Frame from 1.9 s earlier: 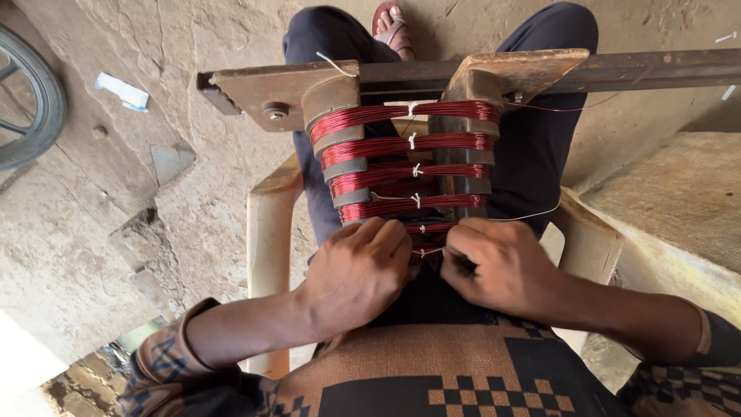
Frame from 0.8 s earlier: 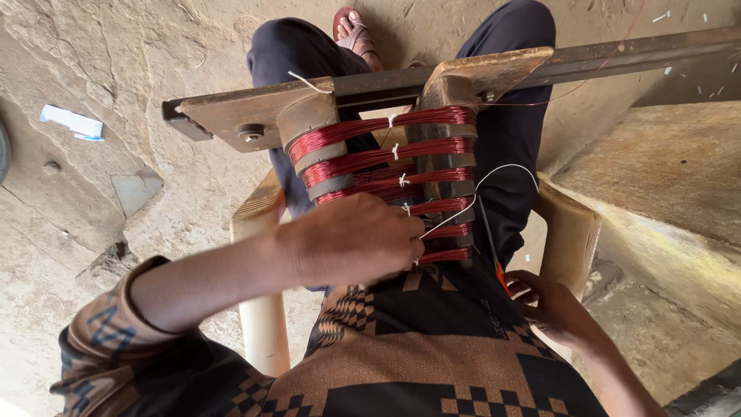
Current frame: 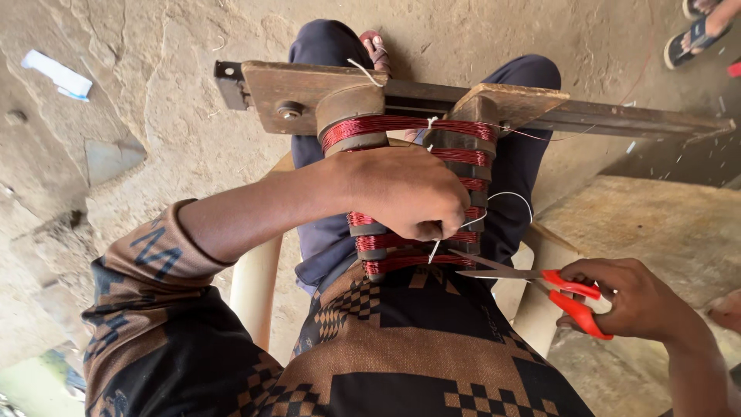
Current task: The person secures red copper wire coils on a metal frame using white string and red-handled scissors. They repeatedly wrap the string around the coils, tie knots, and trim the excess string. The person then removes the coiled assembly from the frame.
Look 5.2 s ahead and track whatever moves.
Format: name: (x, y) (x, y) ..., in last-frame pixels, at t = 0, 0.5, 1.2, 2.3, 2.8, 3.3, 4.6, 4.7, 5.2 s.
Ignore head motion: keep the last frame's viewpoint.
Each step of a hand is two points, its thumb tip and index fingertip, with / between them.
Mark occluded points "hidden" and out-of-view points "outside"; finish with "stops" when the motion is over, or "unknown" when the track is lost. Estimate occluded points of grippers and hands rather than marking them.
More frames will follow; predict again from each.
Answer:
red copper wire coils: (399, 191) (399, 191) (399, 191) (399, 191) (412, 169) (409, 169) (389, 197) stops
metal coil winding frame: (423, 102) (423, 102) (423, 102) (423, 102) (447, 109) (435, 115) (395, 89) stops
red-handled scissors: (546, 284) (501, 260) (475, 267) (476, 276) (472, 277) (475, 259) stops
length of white string: (492, 199) (485, 191) (483, 197) (722, 150) hidden hidden hidden hidden hidden
red-handled pliers: hidden hidden hidden hidden outside outside (538, 199) (522, 207) (541, 182)
left hand: (427, 235)/(432, 229) (431, 233)/(437, 230) (433, 238)/(438, 232) (565, 162)/(609, 134) (421, 88)/(423, 81) (416, 94)/(420, 85) (502, 109)/(498, 110) (502, 111)/(495, 115) (498, 116)/(502, 118)
right hand: (558, 329)/(556, 274) (522, 308)/(508, 265) (508, 323)/(509, 267) (494, 295)/(489, 276) (489, 300)/(488, 279) (679, 275)/(693, 270) (531, 229)/(525, 201) (513, 234)/(510, 209) (531, 207)/(521, 192)

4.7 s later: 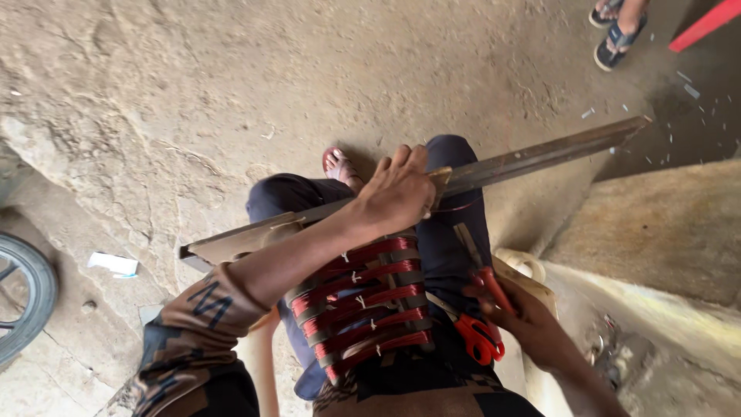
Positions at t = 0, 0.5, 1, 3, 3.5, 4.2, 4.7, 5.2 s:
red copper wire coils: (362, 303) (358, 305) (359, 309) (346, 224) (323, 226) (318, 235) (335, 216) (323, 217)
metal coil winding frame: (336, 213) (331, 215) (328, 215) (377, 194) (370, 200) (357, 203) (367, 195) (357, 199)
red-handled pliers: (484, 272) (490, 247) (495, 244) hidden hidden hidden hidden hidden
small steel wrench: hidden hidden hidden hidden (307, 217) (320, 214) (462, 176) (424, 180)
left hand: (424, 206)/(421, 210) (423, 211)/(426, 212) (422, 206)/(425, 211) (287, 161)/(273, 183) (278, 165)/(278, 173) (296, 237)/(265, 188) (295, 222)/(267, 176) (293, 249)/(245, 239)
right hand: (485, 300)/(482, 271) (491, 271)/(484, 254) (495, 263)/(490, 257) (531, 247)/(538, 187) (358, 281)/(359, 233) (335, 247)/(353, 210) (451, 157)/(454, 155) (418, 172)/(426, 168)

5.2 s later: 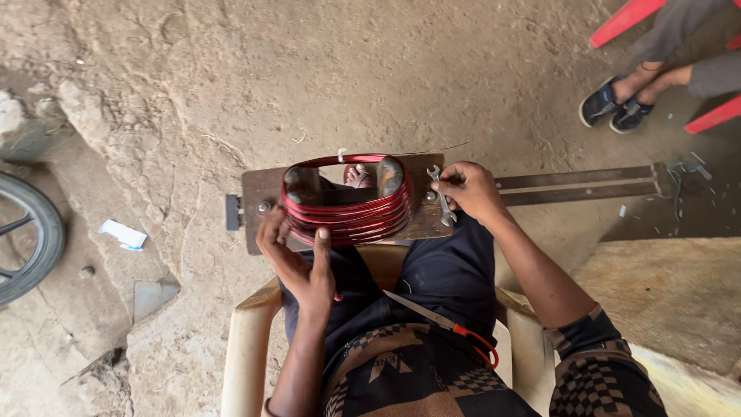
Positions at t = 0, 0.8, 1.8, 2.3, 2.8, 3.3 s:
red copper wire coils: (345, 208) (353, 217) (342, 188) (451, 229) (511, 291) (570, 308)
small steel wrench: (441, 195) (439, 211) stops
left hand: (320, 227)/(277, 210) (297, 258)/(341, 221) (314, 226)/(327, 187) (399, 238)/(414, 235) (497, 340)/(505, 306) (499, 242)/(509, 268)
right hand: (436, 186)/(444, 184) (333, 134)/(343, 168) (318, 104)/(337, 147) (562, 241)/(502, 231) (538, 330)/(546, 310) (558, 283)/(601, 278)

